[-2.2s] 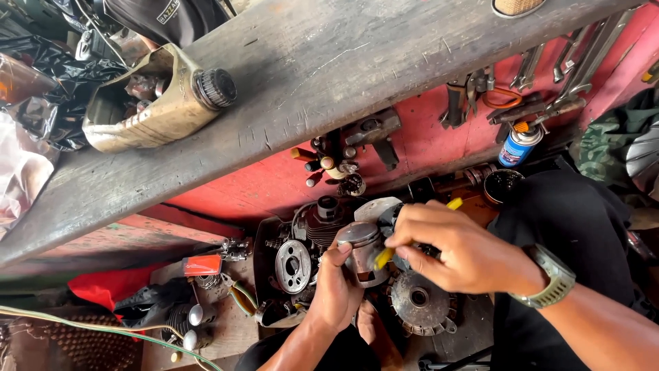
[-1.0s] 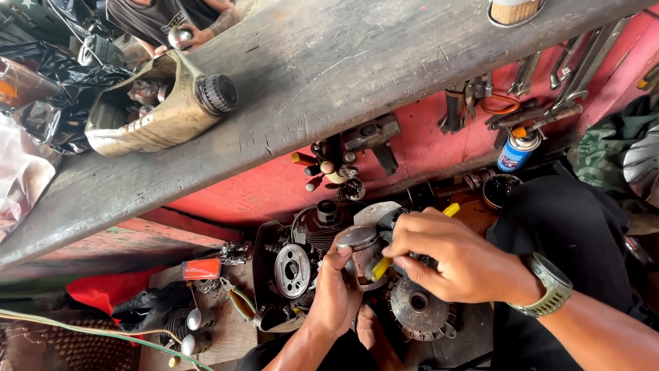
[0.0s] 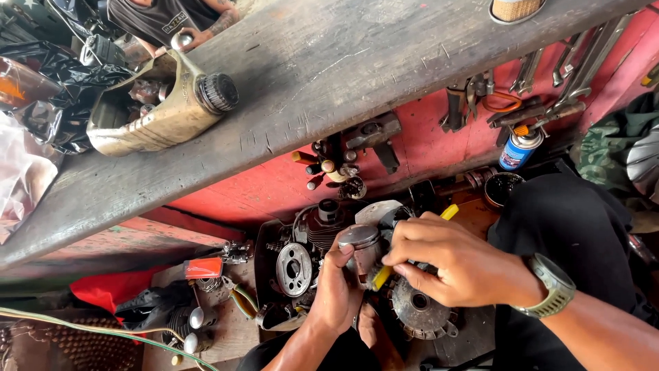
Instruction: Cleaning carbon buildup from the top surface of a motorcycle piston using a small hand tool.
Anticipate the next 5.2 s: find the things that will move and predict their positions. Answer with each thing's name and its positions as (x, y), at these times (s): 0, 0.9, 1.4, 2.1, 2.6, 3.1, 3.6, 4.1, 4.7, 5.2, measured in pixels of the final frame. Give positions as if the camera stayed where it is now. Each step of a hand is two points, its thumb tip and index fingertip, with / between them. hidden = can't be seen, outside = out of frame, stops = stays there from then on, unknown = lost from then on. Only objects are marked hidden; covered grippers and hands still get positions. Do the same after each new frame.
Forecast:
small yellow-handled brush: (384, 274) (383, 267) (387, 246) (387, 249) (382, 259) (381, 267) (384, 253) (386, 249) (384, 260) (382, 262)
right hand: (398, 267)/(389, 265) (398, 263)/(391, 260) (404, 243)/(396, 240) (401, 246)/(394, 243) (398, 255)/(387, 250) (398, 263)/(385, 258) (399, 250)/(390, 244) (401, 246)/(391, 242) (397, 255)/(386, 250) (397, 258)/(386, 253)

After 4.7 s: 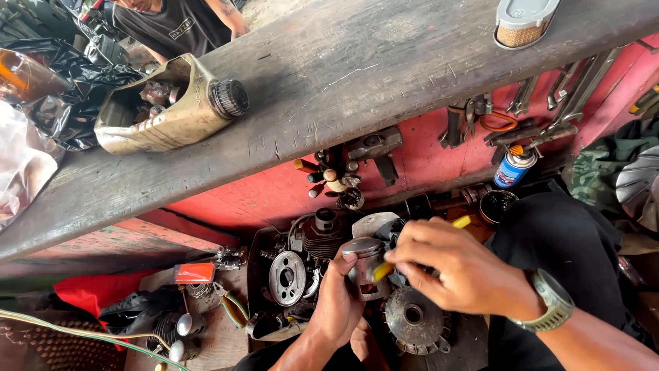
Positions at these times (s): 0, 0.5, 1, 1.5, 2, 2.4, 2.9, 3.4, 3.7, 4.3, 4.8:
metal motorcycle piston: (367, 267) (366, 266) (365, 267) (370, 249) (364, 213) (372, 206) (376, 224) (381, 217) (386, 216) (383, 215) (380, 215)
small yellow-handled brush: (385, 269) (384, 271) (389, 256) (399, 250) (396, 216) (405, 200) (399, 218) (403, 214) (412, 208) (406, 207) (404, 205)
left hand: (352, 255)/(372, 237) (350, 254)/(373, 239) (348, 253)/(372, 237) (357, 243)/(370, 222) (349, 212)/(367, 184) (362, 199)/(367, 180) (358, 217)/(373, 196) (364, 215)/(378, 192) (372, 214)/(385, 189) (366, 215)/(379, 185) (360, 213)/(367, 179)
right hand: (398, 265)/(387, 259) (398, 268)/(387, 262) (405, 254)/(395, 250) (412, 245)/(403, 242) (412, 210)/(409, 206) (420, 192)/(417, 192) (415, 211)/(409, 214) (416, 209)/(410, 211) (425, 204)/(418, 202) (420, 203)/(414, 202) (419, 198)/(411, 197)

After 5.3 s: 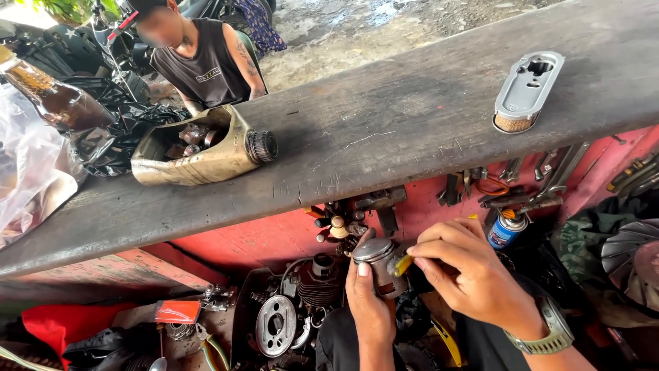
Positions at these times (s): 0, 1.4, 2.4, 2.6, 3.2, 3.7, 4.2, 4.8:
small yellow-handled brush: (405, 263) (409, 258) (411, 251) (408, 263) (408, 253) (411, 250) (412, 249) (409, 262)
left hand: (362, 262)/(372, 231) (357, 263)/(371, 233) (355, 264)/(364, 232) (355, 262)/(364, 232) (358, 264)/(360, 232) (376, 268)/(360, 236) (365, 267)/(355, 231) (366, 263)/(358, 237)
right hand: (418, 259)/(412, 258) (423, 255)/(416, 253) (425, 248)/(419, 248) (421, 259)/(413, 256) (424, 250)/(417, 249) (425, 246)/(419, 245) (427, 245)/(421, 245) (421, 256)/(415, 255)

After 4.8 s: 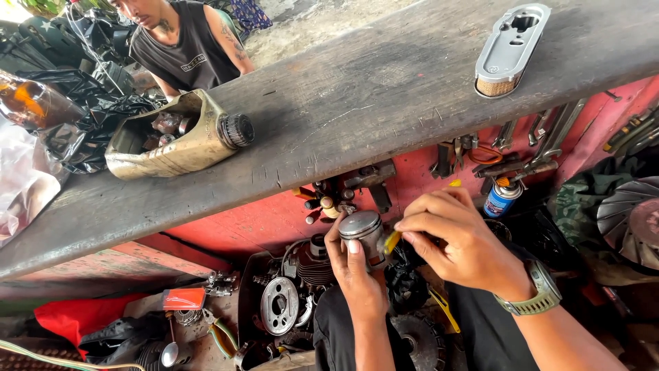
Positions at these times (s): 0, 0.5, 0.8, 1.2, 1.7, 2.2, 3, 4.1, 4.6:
left hand: (352, 243)/(345, 218) (348, 241)/(348, 217) (346, 241)/(351, 229) (344, 242)/(355, 229) (343, 245)/(354, 231) (345, 245)/(351, 228) (340, 247)/(352, 228) (337, 248)/(348, 231) (357, 249)/(355, 225)

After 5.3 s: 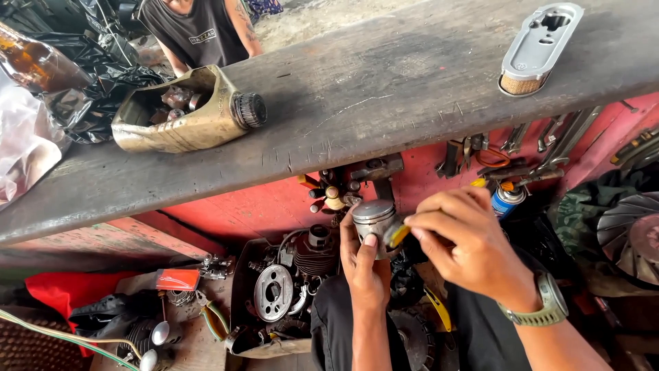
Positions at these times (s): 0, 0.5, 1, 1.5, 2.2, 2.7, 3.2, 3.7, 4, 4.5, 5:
small yellow-handled brush: (401, 234) (403, 230) (406, 223) (395, 243) (393, 243) (402, 226) (403, 222) (400, 223) (397, 228) (406, 214) (401, 224)
left hand: (372, 238)/(361, 206) (373, 240)/(364, 201) (362, 238)/(356, 204) (366, 238)/(354, 206) (369, 240)/(354, 208) (372, 238)/(355, 208) (372, 239)/(358, 197) (364, 233)/(357, 200) (372, 234)/(362, 198) (375, 236)/(361, 199) (356, 235)/(360, 199)
right hand: (414, 227)/(411, 227) (417, 224)/(413, 225) (421, 217)/(416, 218) (410, 235)/(402, 236) (408, 238)/(400, 238) (417, 225)/(413, 220) (418, 220)/(413, 217) (419, 222)/(412, 217) (415, 226)/(406, 220) (424, 216)/(418, 209) (418, 224)/(411, 217)

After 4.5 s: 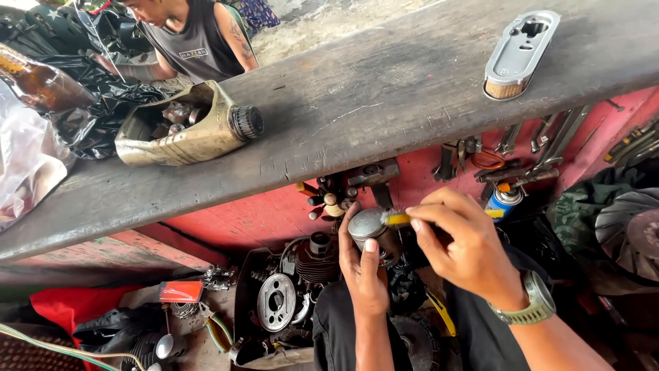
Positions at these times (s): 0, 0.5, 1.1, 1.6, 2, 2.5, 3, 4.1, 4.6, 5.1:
metal motorcycle piston: (375, 236) (371, 238) (375, 241) (374, 245) (372, 248) (371, 249) (367, 249) (364, 249) stops
small yellow-handled brush: (399, 218) (395, 229) (397, 235) (398, 239) (393, 247) (399, 230) (394, 246) (393, 236) (387, 248) (387, 242)
left hand: (370, 241)/(357, 206) (352, 240)/(356, 206) (351, 239)/(365, 212) (348, 239)/(372, 216) (347, 240)/(372, 217) (348, 240)/(372, 218) (338, 242)/(368, 220) (335, 242)/(364, 220) (331, 242)/(360, 220) (329, 242)/(360, 219)
right hand: (417, 220)/(411, 213) (412, 228)/(405, 222) (413, 233)/(406, 227) (414, 237)/(411, 234) (409, 241)/(402, 242) (416, 229)/(410, 227) (408, 241)/(400, 241) (411, 233)/(403, 231) (402, 247)/(395, 244) (401, 240)/(395, 237)

